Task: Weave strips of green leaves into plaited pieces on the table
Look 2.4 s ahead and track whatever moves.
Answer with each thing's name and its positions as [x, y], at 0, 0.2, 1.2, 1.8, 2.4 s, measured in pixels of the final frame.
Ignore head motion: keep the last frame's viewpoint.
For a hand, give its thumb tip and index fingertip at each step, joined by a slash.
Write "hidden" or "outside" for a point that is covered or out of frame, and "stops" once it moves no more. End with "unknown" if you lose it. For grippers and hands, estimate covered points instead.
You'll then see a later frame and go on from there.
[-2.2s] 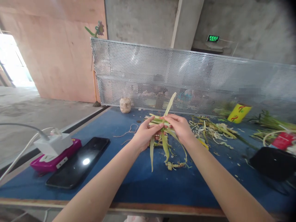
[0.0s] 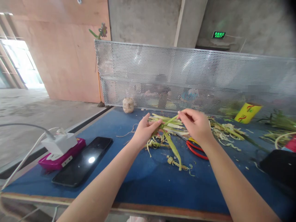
green leaf-strip plait with long loose ends: [164, 125] [164, 125] [163, 122] [167, 123] [170, 123]
left hand: [162, 120]/[148, 114] [164, 125]/[148, 112] [160, 123]/[143, 108] [164, 130]/[146, 105] [167, 132]/[150, 112]
right hand: [178, 115]/[177, 122] [165, 114]/[169, 118] [167, 131]/[165, 129] [164, 129]/[162, 125] [169, 124]/[170, 125]

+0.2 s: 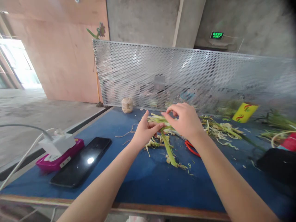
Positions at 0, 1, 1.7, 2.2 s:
green leaf-strip plait with long loose ends: [163, 125] [162, 121] [166, 123] [169, 123]
left hand: [163, 124]/[147, 112] [159, 123]/[142, 108] [164, 129]/[145, 105] [166, 132]/[150, 111]
right hand: [164, 114]/[168, 118] [166, 131]/[164, 129] [163, 129]/[161, 125] [168, 123]/[169, 125]

